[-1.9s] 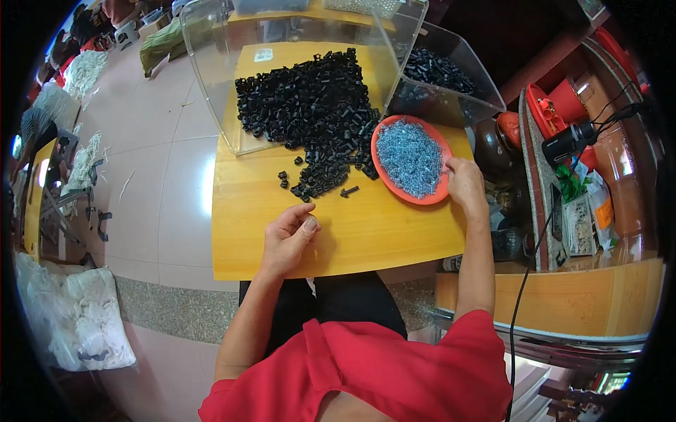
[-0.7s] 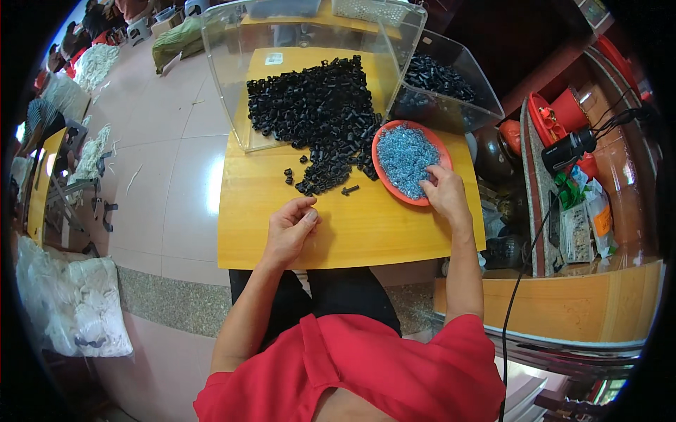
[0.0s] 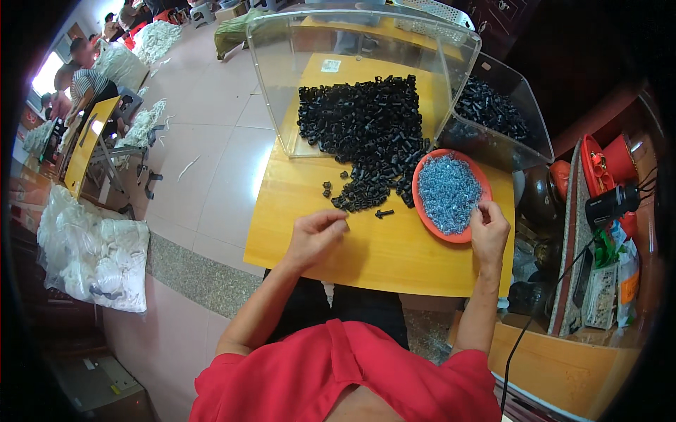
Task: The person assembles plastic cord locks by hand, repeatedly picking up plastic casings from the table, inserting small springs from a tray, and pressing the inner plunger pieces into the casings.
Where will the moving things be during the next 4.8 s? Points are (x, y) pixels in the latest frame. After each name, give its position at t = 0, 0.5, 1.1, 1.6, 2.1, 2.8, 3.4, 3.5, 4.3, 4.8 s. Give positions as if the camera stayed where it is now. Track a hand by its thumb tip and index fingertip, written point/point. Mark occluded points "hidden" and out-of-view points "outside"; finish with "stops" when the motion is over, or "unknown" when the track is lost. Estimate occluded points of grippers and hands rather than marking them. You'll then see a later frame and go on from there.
black plastic plunger: hidden hidden hidden hidden hidden hidden (350, 217) (348, 227) (349, 240) (350, 243)
left hand: (343, 223)/(346, 216) (350, 178)/(349, 169) (347, 191)/(347, 181) (338, 232)/(341, 225) (335, 234)/(337, 227) (324, 230)/(328, 221) (326, 228)/(331, 221) (328, 228)/(333, 221) (342, 240)/(346, 234) (342, 244)/(344, 242)
right hand: (476, 210)/(478, 205) (463, 212)/(464, 207) (443, 215)/(444, 209) (359, 228)/(360, 222) (349, 241)/(347, 232) (356, 178)/(354, 176) (354, 218)/(353, 212) (352, 227)/(350, 220) (352, 239)/(354, 238) (352, 245)/(351, 239)

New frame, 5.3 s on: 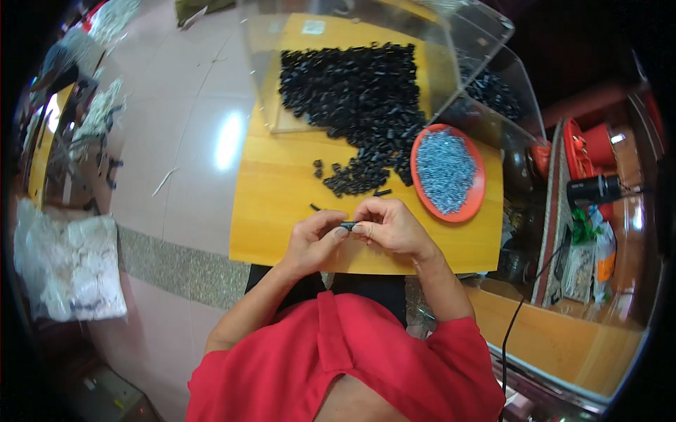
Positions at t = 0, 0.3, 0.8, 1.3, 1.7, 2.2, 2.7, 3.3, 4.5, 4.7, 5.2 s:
left hand: (344, 232)/(345, 218) (340, 228)/(340, 208) (338, 227)/(338, 209) (339, 225)/(339, 208) (316, 177)/(317, 167) (340, 159)/(340, 151) (355, 148)/(356, 136) (335, 222)/(339, 214) (329, 222)/(332, 204) (329, 225)/(332, 211) (331, 227)/(334, 215)
right hand: (356, 230)/(358, 226) (513, 106)/(506, 105) (479, 201)/(480, 193) (463, 193)/(465, 186) (469, 191)/(472, 185) (471, 185)/(472, 180) (460, 180)/(462, 177) (396, 205)/(397, 190) (373, 221)/(370, 214) (386, 218)/(385, 208) (378, 211)/(377, 205)

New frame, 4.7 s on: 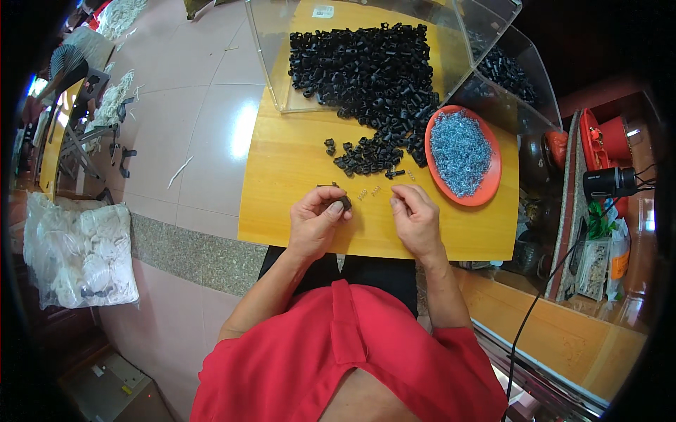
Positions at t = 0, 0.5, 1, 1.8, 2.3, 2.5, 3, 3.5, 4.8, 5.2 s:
small metal spring: (376, 191) (380, 188) (372, 202) (356, 211) hidden hidden hidden hidden hidden hidden
black plastic plunger: hidden hidden hidden hidden hidden hidden hidden (383, 191) (358, 216) (355, 215)
left hand: (339, 206)/(342, 191) (340, 207)/(344, 195) (341, 207)/(345, 197) (347, 211)/(349, 200) (347, 213)/(350, 201) (345, 214)/(349, 203) (336, 206)/(341, 195) (336, 204)/(341, 194) (351, 217)/(353, 208) (347, 214)/(349, 205)
right hand: (398, 199)/(397, 189) (389, 192)/(388, 186) (381, 207)/(381, 201) (365, 217)/(364, 214) (359, 215)/(362, 213) (361, 214)/(367, 209) (349, 168)/(351, 164) (382, 189)/(380, 187) (362, 217)/(365, 216) (358, 218)/(359, 214)

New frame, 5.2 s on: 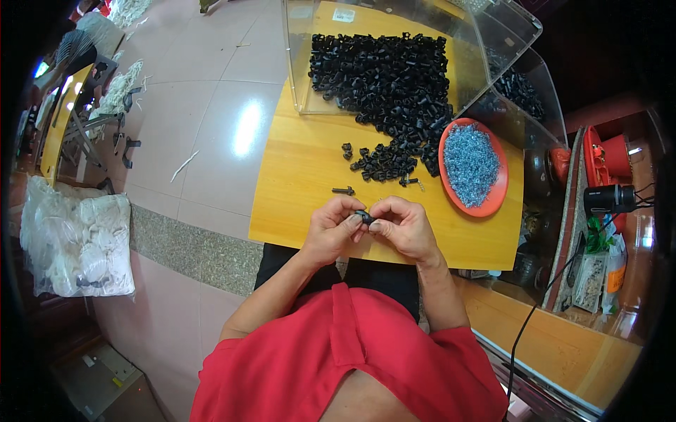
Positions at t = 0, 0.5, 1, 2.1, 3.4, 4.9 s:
left hand: (361, 218)/(363, 210) (366, 223)/(367, 212) (361, 214)/(363, 204) (361, 218)/(362, 210) (365, 143)/(369, 107) (356, 115)/(346, 92)
right hand: (372, 223)/(373, 219) (372, 226)/(374, 225) (374, 213)/(374, 212) (371, 217)/(371, 214) (413, 200)/(416, 196) (412, 195)/(410, 190)

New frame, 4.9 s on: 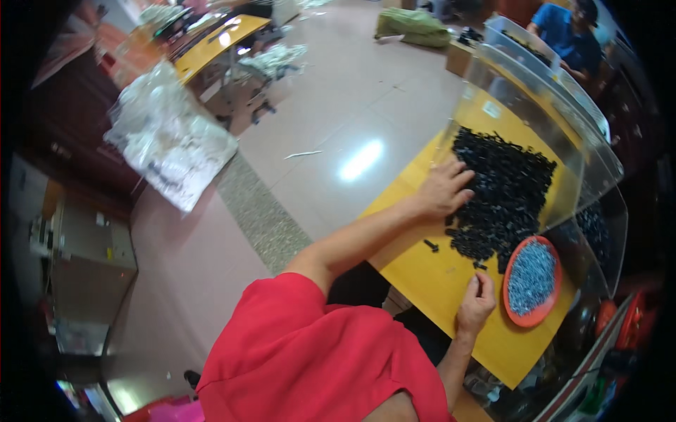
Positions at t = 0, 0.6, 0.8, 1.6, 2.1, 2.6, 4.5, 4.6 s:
left hand: (470, 195)/(470, 173) (471, 213)/(471, 191) (472, 208)/(471, 184) (471, 208)/(471, 195) (468, 206)/(470, 191) (460, 198)/(460, 182) (427, 242)/(433, 236) (428, 246)/(434, 239)
right hand: (476, 279)/(477, 276) (479, 276)/(480, 272) (481, 276)/(481, 271) (482, 273)/(482, 270) (482, 275)/(483, 271) (477, 279)/(478, 274) (462, 277)/(466, 274) (462, 277)/(466, 275)

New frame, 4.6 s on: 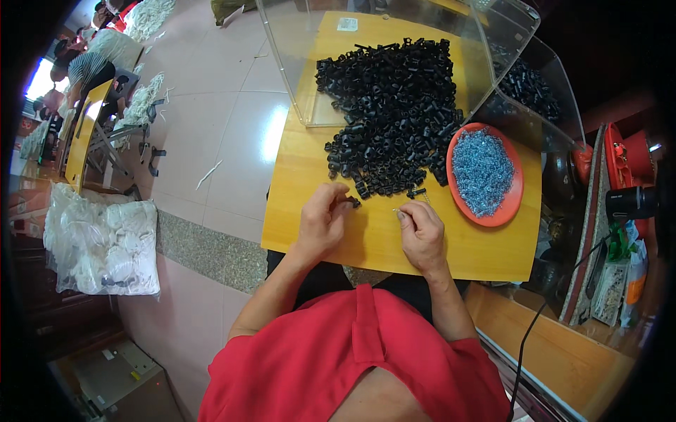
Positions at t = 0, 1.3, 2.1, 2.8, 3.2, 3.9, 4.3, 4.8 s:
black cord lock casing: (348, 200) (352, 227) (356, 211) (356, 211) (360, 214) (363, 215) (365, 217) (369, 223)
black plastic plunger: hidden hidden (376, 197) (375, 212) (373, 216) (372, 219) (372, 220) (374, 225)
left hand: (347, 205)/(348, 195) (348, 227)/(352, 216) (347, 212)/(355, 202) (346, 211)/(352, 202) (351, 213)/(357, 204) (356, 215)/(361, 205) (360, 217)/(365, 207) (367, 224)/(372, 217)
right hand: (403, 213)/(405, 209) (371, 221)/(375, 208) (385, 199)/(382, 194) (379, 212)/(378, 208) (377, 216)/(374, 208) (377, 221)/(373, 214) (376, 222)/(376, 216) (377, 227)/(379, 226)

